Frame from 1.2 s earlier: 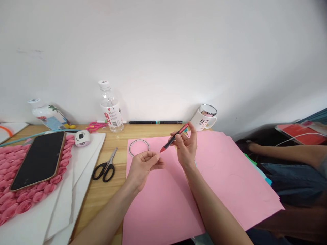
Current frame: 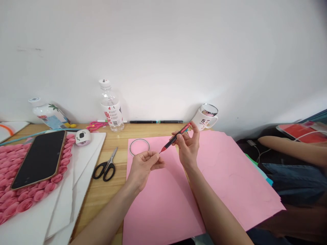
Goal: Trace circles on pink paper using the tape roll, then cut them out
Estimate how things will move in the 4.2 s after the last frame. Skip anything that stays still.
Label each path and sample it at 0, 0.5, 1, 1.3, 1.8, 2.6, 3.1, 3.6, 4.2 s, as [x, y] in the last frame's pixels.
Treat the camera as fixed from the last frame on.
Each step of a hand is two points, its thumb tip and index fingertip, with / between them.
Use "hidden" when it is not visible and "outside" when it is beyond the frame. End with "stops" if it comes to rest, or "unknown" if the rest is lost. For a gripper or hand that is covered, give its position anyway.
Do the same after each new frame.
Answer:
red and black mechanical pencil: [175, 138] [175, 137] [183, 139] [184, 142] stops
thin pencil lead: hidden [159, 153] [157, 152] [157, 153] [175, 154] [164, 172] [170, 155] [165, 143] hidden
thin ring-shaped tape roll: [139, 147] [139, 147] [139, 147] [139, 147] [140, 147] [155, 146] [156, 146] stops
pink paper sheet: [160, 189] [160, 189] [160, 189] [160, 189] [160, 189] [147, 186] stops
left hand: [162, 154]/[160, 157] [161, 153]/[159, 158] [159, 151]/[158, 158] [160, 151]/[157, 157] [148, 158]/[145, 154] [149, 152]/[151, 154] [151, 156]/[155, 158] [149, 158]/[155, 156] [155, 153]/[162, 148]
right hand: [179, 134]/[191, 123] [181, 133]/[193, 122] [184, 141]/[183, 138] [164, 150]/[161, 148] [177, 153]/[176, 158] [169, 170]/[162, 162] [175, 151]/[172, 154] [168, 139]/[166, 143] [162, 135]/[161, 138]

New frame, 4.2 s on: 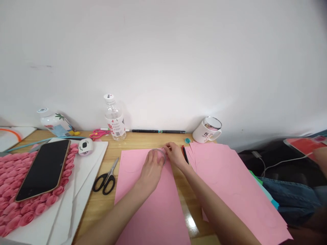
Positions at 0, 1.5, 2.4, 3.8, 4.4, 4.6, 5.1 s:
right hand: [165, 146]/[164, 150] [154, 146]/[154, 149] [157, 147]/[158, 148] [172, 167]/[169, 170] [170, 166]/[169, 160] [168, 164]/[169, 159] [164, 170]/[166, 165]

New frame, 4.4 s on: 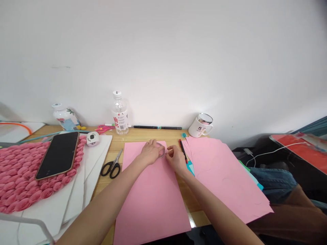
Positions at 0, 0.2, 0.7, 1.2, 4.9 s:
left hand: [161, 153]/[163, 151] [160, 154]/[162, 152] [160, 154]/[162, 153] [160, 155]/[163, 150] [161, 161]/[165, 150]
right hand: [169, 155]/[168, 151] [167, 154]/[168, 149] [163, 159]/[165, 154] [164, 163]/[163, 168] [151, 144]/[148, 144]

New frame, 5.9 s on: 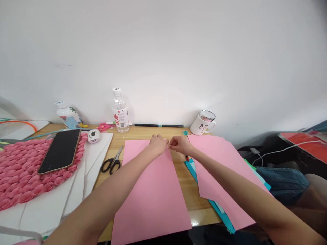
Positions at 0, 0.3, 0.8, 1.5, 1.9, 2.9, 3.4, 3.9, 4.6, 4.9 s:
thin ring-shaped tape roll: [161, 146] [158, 148] [158, 147] [158, 147] [159, 148] [158, 147] [156, 145] [159, 163] stops
pink paper sheet: [150, 186] [150, 186] [150, 186] [150, 186] [150, 186] [150, 186] [150, 186] [150, 186] [150, 176] [150, 176]
left hand: [163, 150]/[166, 147] [158, 154]/[163, 146] [156, 154]/[164, 146] [157, 154]/[164, 145] [162, 151]/[164, 144] [159, 159]/[159, 157] [152, 149]/[155, 150] [152, 170]/[156, 174] [153, 171]/[160, 174] [156, 171]/[160, 172]
right hand: [171, 148]/[170, 147] [162, 168]/[157, 170] [142, 154]/[140, 153] [156, 159]/[150, 157] [166, 158]/[163, 160] [176, 149]/[172, 149] [165, 151]/[160, 148] [178, 152]/[175, 153] [177, 147]/[176, 150] [172, 150]/[172, 150]

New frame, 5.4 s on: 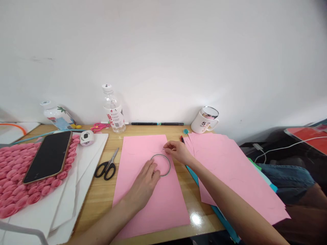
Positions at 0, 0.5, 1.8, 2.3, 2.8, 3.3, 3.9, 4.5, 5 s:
left hand: [156, 176]/[158, 178] [158, 174]/[168, 168] [159, 174]/[169, 167] [157, 173]/[168, 170] [164, 172]/[167, 174] [166, 175]/[168, 172] [167, 172]/[167, 171] [167, 173]/[166, 173] [162, 168]/[168, 168]
right hand: [167, 150]/[164, 150] [163, 151]/[158, 151] [163, 151]/[160, 153] [173, 157]/[169, 156] [175, 171]/[174, 170] [175, 178]/[173, 184] [178, 171]/[177, 177] [172, 181]/[173, 188] [163, 180]/[161, 186]

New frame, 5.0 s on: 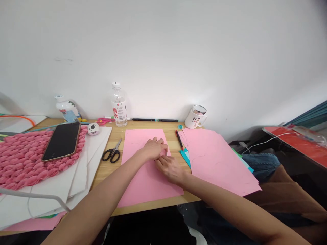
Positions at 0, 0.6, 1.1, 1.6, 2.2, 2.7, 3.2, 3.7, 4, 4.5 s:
left hand: [160, 153]/[165, 154] [159, 158]/[165, 155] [160, 162]/[166, 153] [162, 160]/[165, 152] [160, 161]/[166, 154] [160, 156]/[166, 155] [157, 158]/[165, 155] [158, 158]/[166, 155] [161, 157]/[166, 154] [162, 155]/[164, 154]
right hand: [160, 162]/[159, 168] [170, 141]/[167, 141] [152, 144]/[151, 145] [153, 142]/[149, 145] [143, 150]/[147, 151] [173, 143]/[173, 143] [152, 165]/[146, 164] unknown

